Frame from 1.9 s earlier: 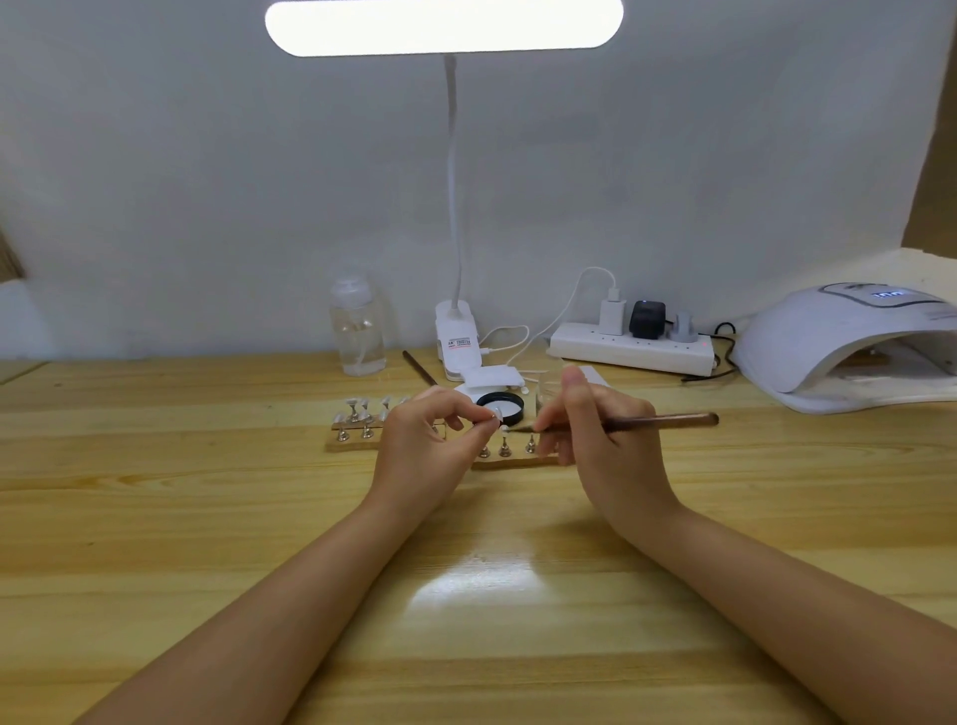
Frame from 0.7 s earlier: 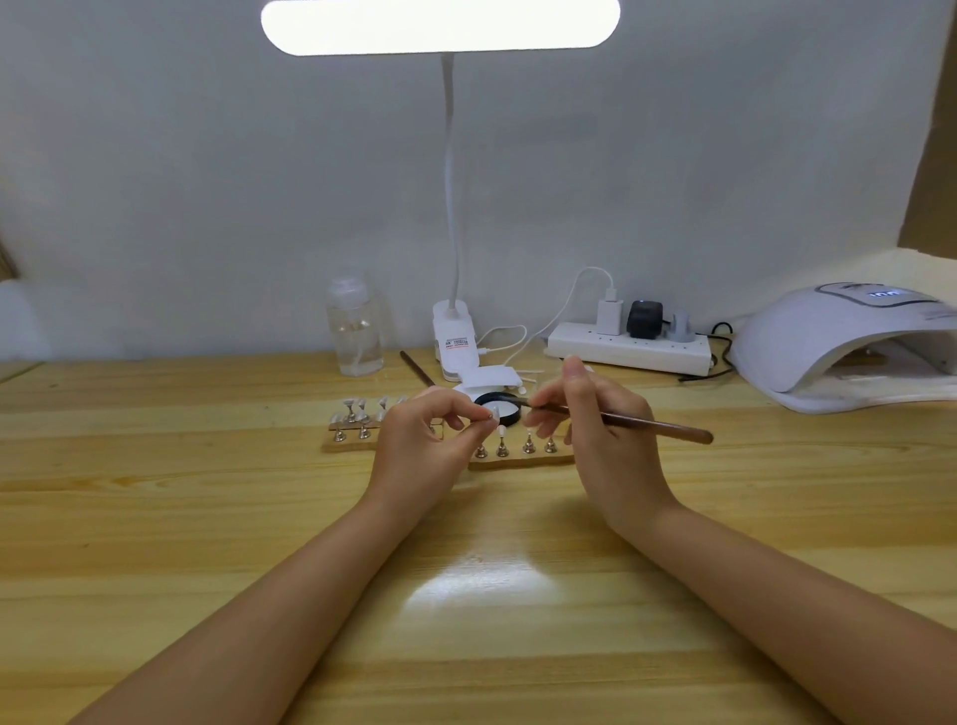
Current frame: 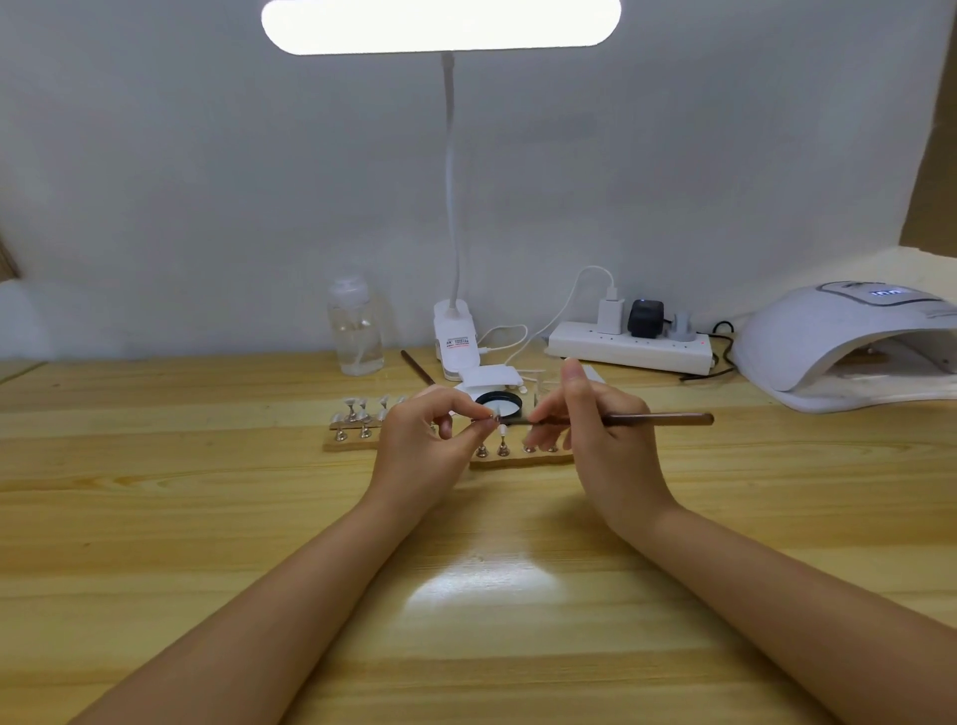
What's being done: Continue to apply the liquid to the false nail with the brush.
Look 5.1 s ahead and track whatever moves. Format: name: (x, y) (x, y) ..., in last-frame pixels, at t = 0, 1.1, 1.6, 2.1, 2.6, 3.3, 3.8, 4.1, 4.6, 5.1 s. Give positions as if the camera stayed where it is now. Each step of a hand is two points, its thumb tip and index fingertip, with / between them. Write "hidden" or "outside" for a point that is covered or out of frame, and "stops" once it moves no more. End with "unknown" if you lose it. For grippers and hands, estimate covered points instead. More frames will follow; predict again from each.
left hand: (498, 423)/(495, 419) (496, 421)/(498, 418) (494, 419)/(501, 409) (491, 419)/(500, 409) (492, 420)/(497, 402) (494, 422)/(497, 400) (495, 421)/(506, 405) stops

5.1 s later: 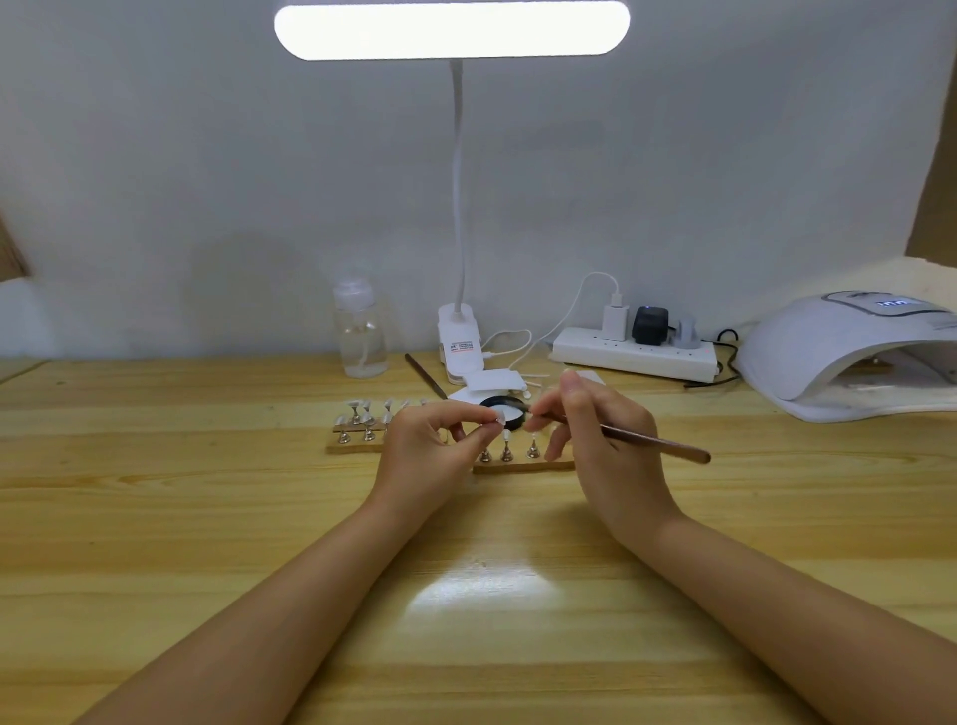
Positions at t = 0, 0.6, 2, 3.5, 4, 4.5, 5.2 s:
brown nail brush: (612, 432) (620, 434) (608, 437) (651, 431) (667, 408) (610, 331) (650, 329)
left hand: (501, 428)/(506, 414) (501, 431)/(501, 423) (501, 429)/(500, 425) (516, 465)/(505, 407) (506, 464)/(502, 419) (511, 468)/(504, 431) (510, 464)/(493, 446)
right hand: (567, 373)/(527, 414) (573, 370)/(534, 420) (560, 380)/(520, 426) (579, 430)/(586, 420) (596, 377)/(582, 386) (557, 328)/(586, 357) (612, 299)/(629, 337)

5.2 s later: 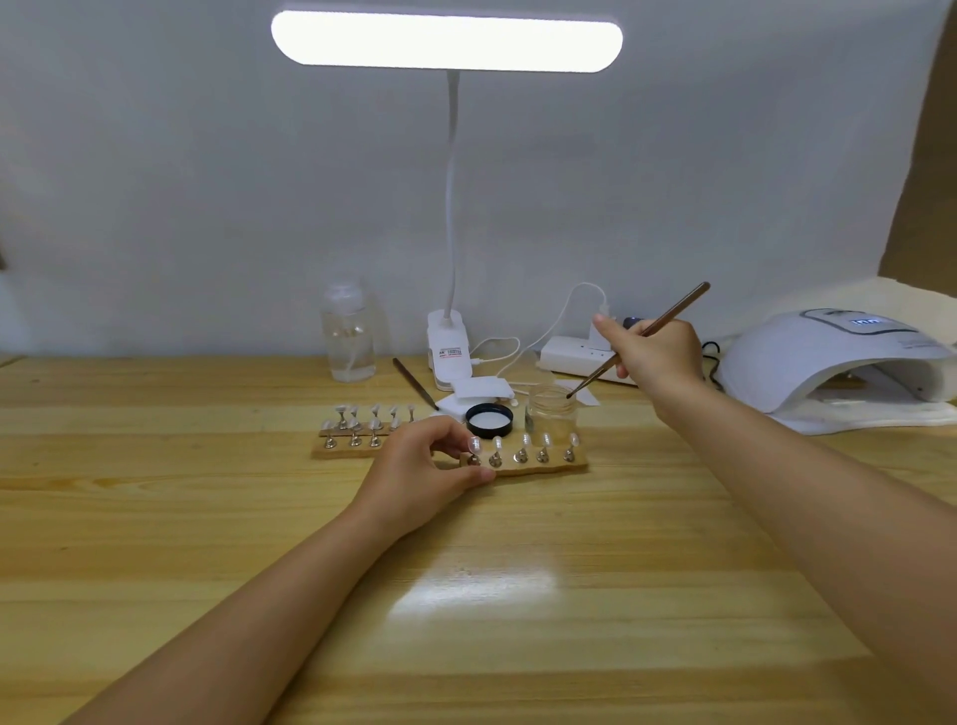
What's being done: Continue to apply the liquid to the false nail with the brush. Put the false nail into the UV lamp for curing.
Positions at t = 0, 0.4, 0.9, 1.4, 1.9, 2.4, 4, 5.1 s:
brown nail brush: (637, 341) (666, 325) (583, 445) (598, 434) (598, 441) (624, 429) (615, 481) (600, 461)
wooden false nail holder: (519, 463) (521, 463) (518, 468) (520, 467) (518, 465) (520, 461) (524, 433) (831, 400)
left hand: (497, 472)/(481, 454) (495, 469)/(480, 452) (494, 469)/(484, 449) (495, 470)/(485, 452) (494, 469)/(481, 453) (493, 468)/(480, 451) (498, 446)/(483, 426) (798, 396)/(785, 378)
right hand: (600, 310)/(616, 348) (626, 279)/(617, 328) (521, 399)/(500, 441) (549, 388)/(515, 433) (553, 395)/(522, 438) (578, 380)/(551, 442) (608, 424)/(576, 410) (887, 398)/(869, 393)

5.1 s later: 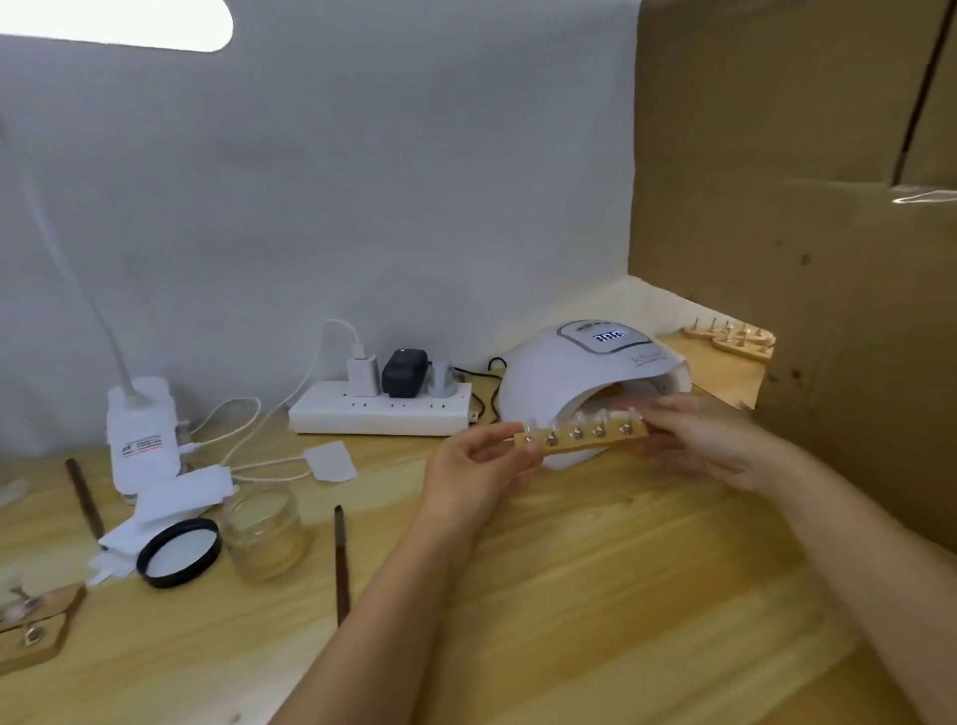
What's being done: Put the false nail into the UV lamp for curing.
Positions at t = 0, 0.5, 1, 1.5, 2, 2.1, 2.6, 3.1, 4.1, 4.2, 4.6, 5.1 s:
wooden false nail holder: (579, 435) (558, 431) (561, 434) (563, 435) (566, 433) (563, 432) (564, 433) (581, 442) (610, 411) (606, 403) stops
wooden false nail holder: hidden hidden (629, 409) (763, 450) (730, 398) (727, 399) (744, 364) stops
left hand: (542, 445)/(530, 424) (522, 446)/(507, 426) (525, 445)/(511, 428) (525, 442)/(514, 424) (525, 442)/(514, 422) (523, 442)/(512, 423) (521, 444)/(510, 425) (542, 451)/(533, 429) (504, 422)/(523, 423) (505, 422)/(525, 423) (498, 422)/(515, 421) (492, 427)/(509, 422)

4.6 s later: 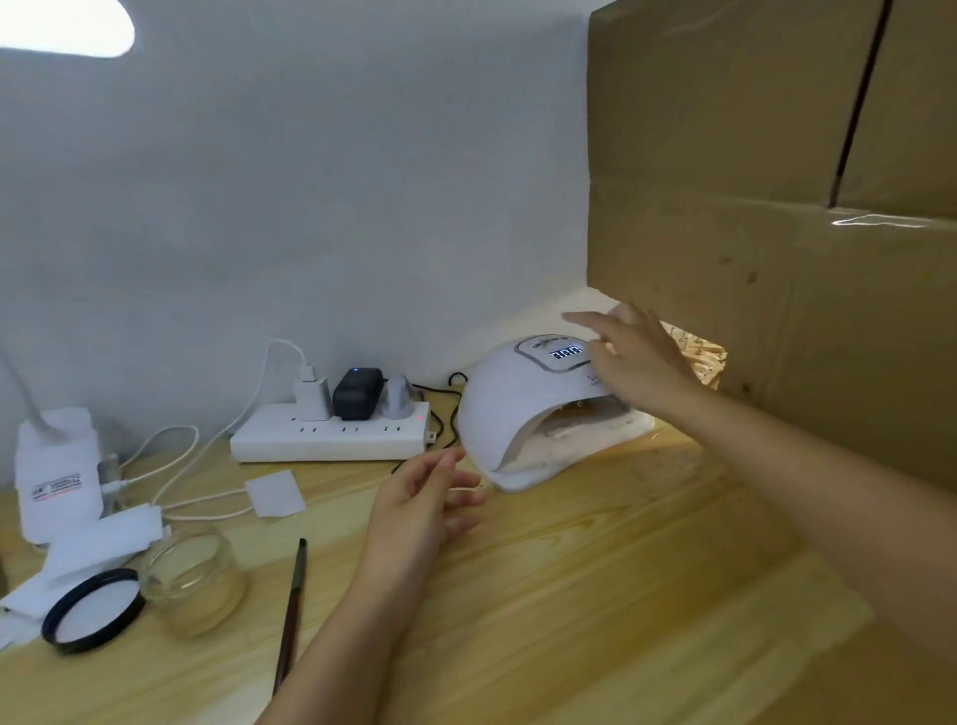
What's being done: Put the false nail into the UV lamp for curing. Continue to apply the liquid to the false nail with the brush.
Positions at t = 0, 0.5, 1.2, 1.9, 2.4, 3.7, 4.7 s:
brown nail brush: (290, 619) (290, 619) (290, 619) (295, 586) (362, 454) (257, 463) (253, 565)
wooden false nail holder: outside outside outside outside outside (177, 677) (186, 657)
left hand: (451, 450)/(469, 448) (445, 455)/(463, 450) (324, 309)/(345, 312) outside outside outside outside
right hand: (591, 332)/(558, 306) (553, 324)/(542, 341) (319, 521)/(345, 564) (194, 625)/(187, 632) (247, 475)/(260, 491) (117, 514)/(180, 538) outside/(8, 680)

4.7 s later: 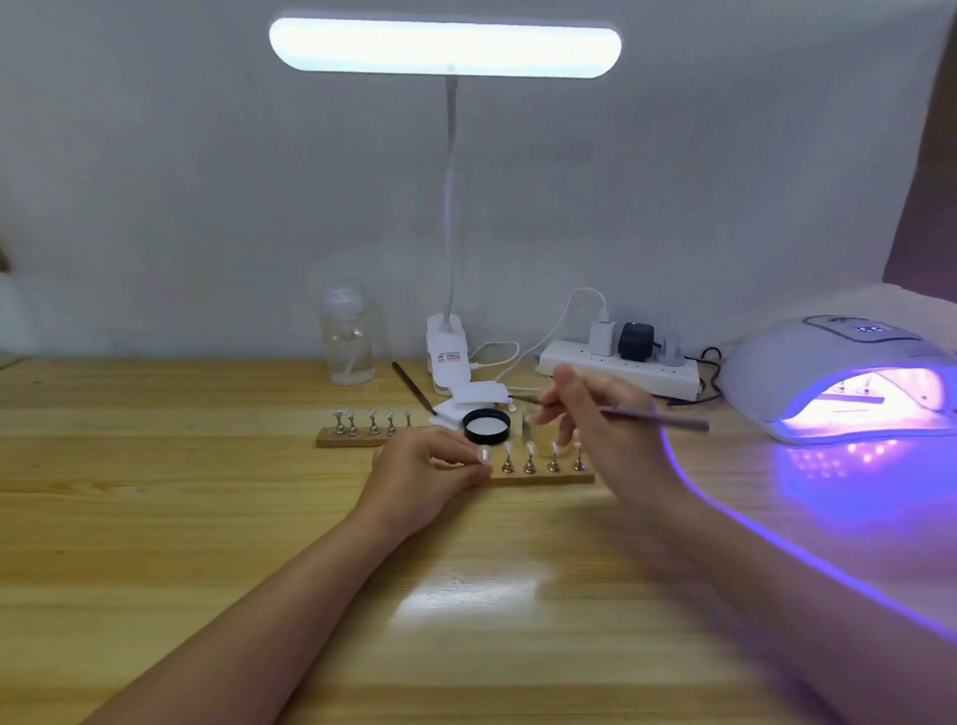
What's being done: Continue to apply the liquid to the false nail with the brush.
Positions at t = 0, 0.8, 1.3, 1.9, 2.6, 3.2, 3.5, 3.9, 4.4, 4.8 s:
brown nail brush: (610, 413) (580, 479) (591, 472) (597, 475) (588, 471) (585, 474) (586, 474) (587, 476) (593, 474) (588, 468)
left hand: (492, 469)/(491, 458) (485, 467)/(496, 450) stops
right hand: (559, 367)/(541, 403) (535, 426)/(511, 470) (541, 417)/(524, 478) (531, 419)/(522, 472) (540, 409)/(516, 456) (542, 415)/(518, 462) (531, 414)/(514, 462) (528, 417)/(514, 477) (542, 415)/(512, 463) (535, 407)/(514, 455)

